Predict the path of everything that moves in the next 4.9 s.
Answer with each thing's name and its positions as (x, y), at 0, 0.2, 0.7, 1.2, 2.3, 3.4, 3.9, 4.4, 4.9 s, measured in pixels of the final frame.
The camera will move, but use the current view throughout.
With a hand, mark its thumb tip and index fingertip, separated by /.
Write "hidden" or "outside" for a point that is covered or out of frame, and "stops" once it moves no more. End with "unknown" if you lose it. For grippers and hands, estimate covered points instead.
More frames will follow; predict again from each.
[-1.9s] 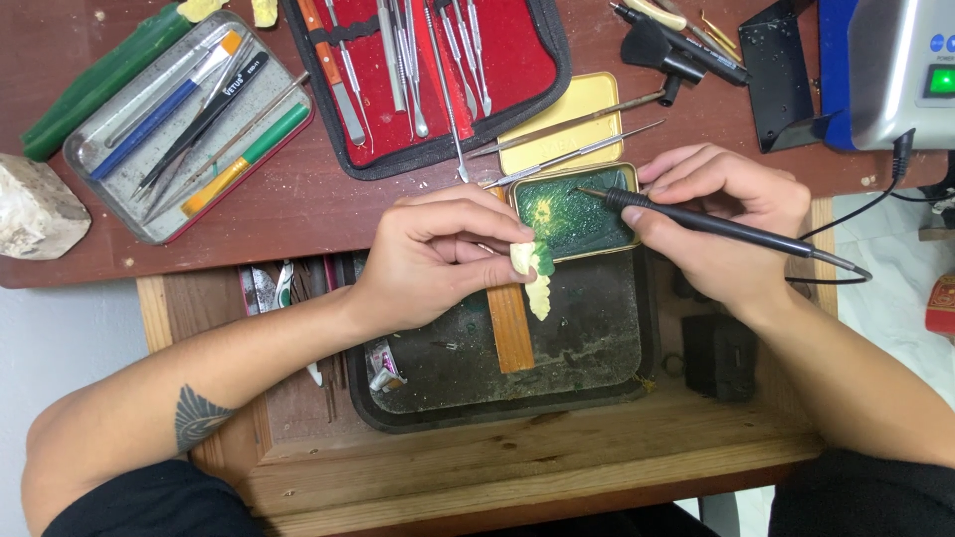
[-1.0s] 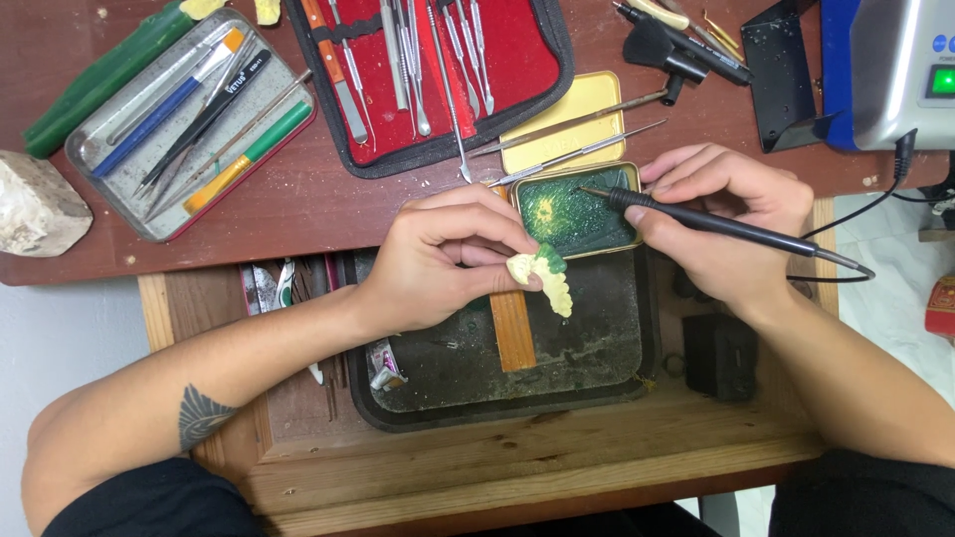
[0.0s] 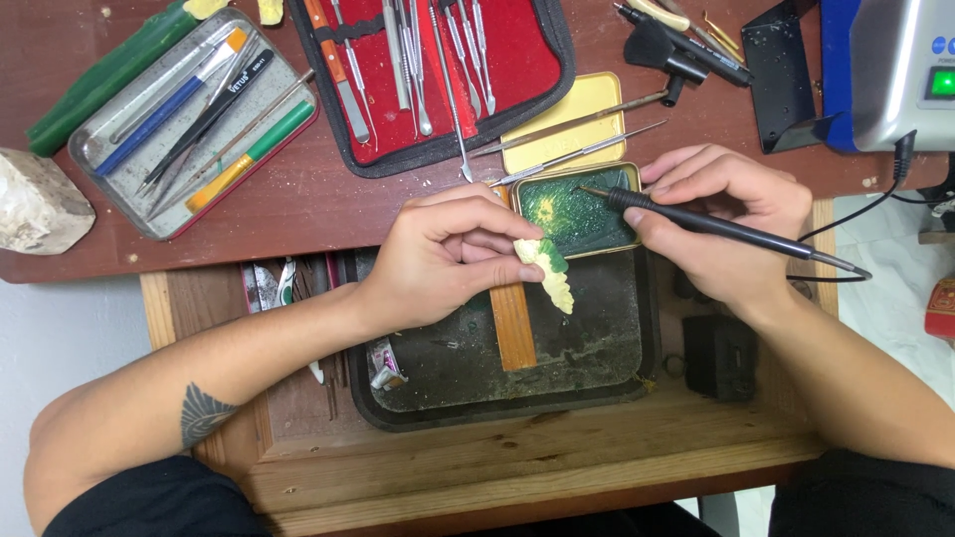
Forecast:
yellow and green wax model: (549, 270) (548, 269) (544, 268) (527, 258) (526, 264) (543, 279) (553, 282) stops
black corded wax pen: (716, 225) (716, 226) (716, 225) (717, 224) (699, 273) (709, 266) (710, 270) (712, 266) (706, 271)
left hand: (535, 279)/(538, 235) (535, 276)/(540, 233) (534, 266)/(544, 224) (526, 252)/(527, 210) (529, 253)/(545, 220) (527, 278)/(530, 243) (529, 291)/(519, 263) stops
right hand: (627, 205)/(660, 203) (629, 204)/(662, 202) (627, 205)/(661, 203) (629, 206)/(661, 203) (623, 292)/(653, 267) (636, 281)/(663, 256) (633, 284)/(664, 262) (635, 279)/(670, 258) (625, 286)/(658, 265)

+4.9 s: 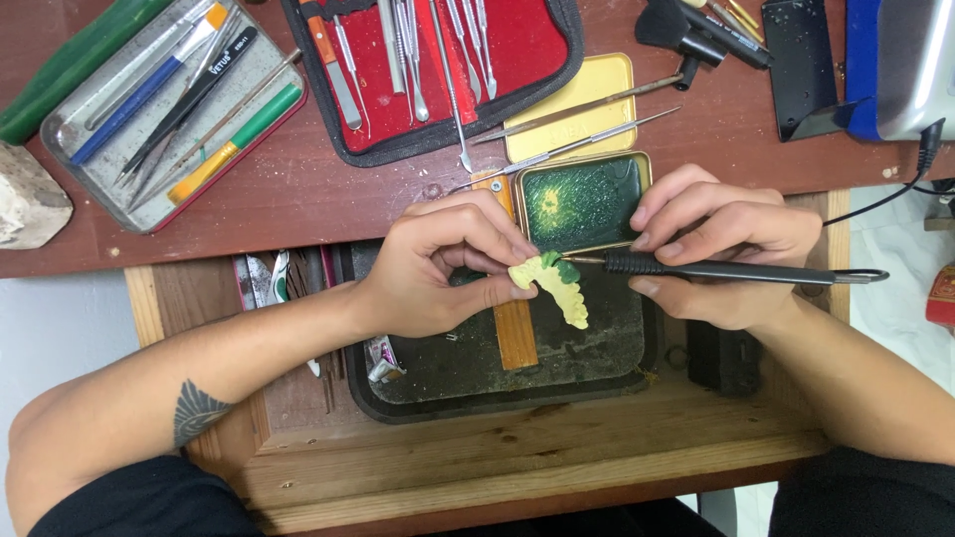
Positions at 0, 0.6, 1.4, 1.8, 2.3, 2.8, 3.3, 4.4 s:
black corded wax pen: (719, 270) (716, 268) (719, 267) (721, 267) (720, 266) (719, 267) (719, 267) (743, 221)
left hand: (530, 293)/(516, 266) (529, 294)/(514, 266) (528, 294)/(511, 268) (529, 293)/(512, 267) (528, 294)/(511, 268) (528, 293)/(511, 268) (528, 294)/(511, 268) (526, 265)/(530, 218)
right hand: (632, 284)/(668, 263) (630, 282)/(666, 261) (633, 282)/(667, 261) (635, 281)/(670, 259) (633, 279)/(670, 259) (634, 279)/(669, 262) (634, 281)/(667, 261) (651, 199)/(688, 198)

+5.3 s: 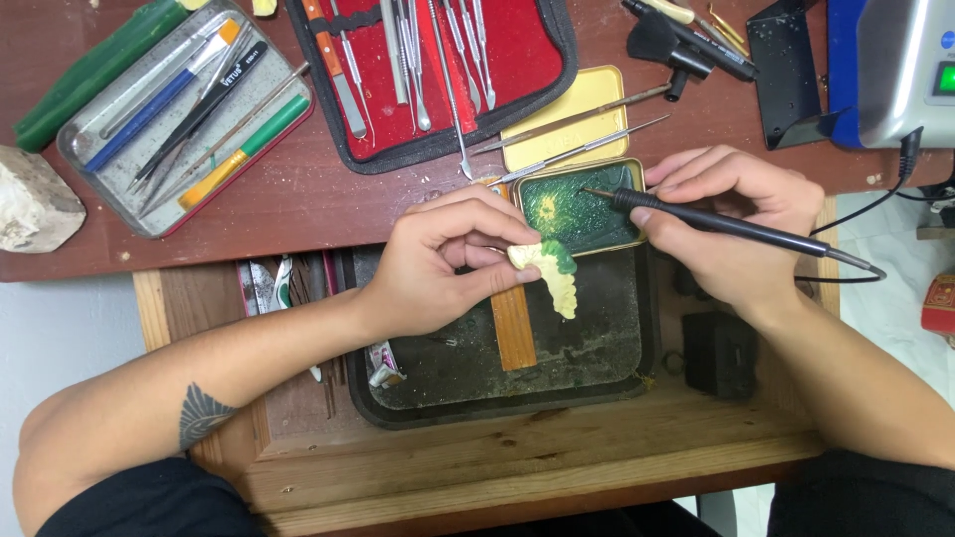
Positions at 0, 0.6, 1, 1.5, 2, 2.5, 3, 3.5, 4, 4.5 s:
black corded wax pen: (719, 222) (719, 221) (719, 222) (719, 223) (719, 222) (719, 221) (718, 222) (746, 239) (719, 260) (715, 260)
right hand: (633, 205)/(665, 201) (634, 203)/(664, 199) (633, 205)/(665, 200) (633, 205)/(664, 200) (634, 203)/(665, 199) (634, 204)/(665, 200) (633, 204)/(665, 200) (663, 223)/(696, 210) (634, 271)/(670, 249) (629, 272)/(665, 250)

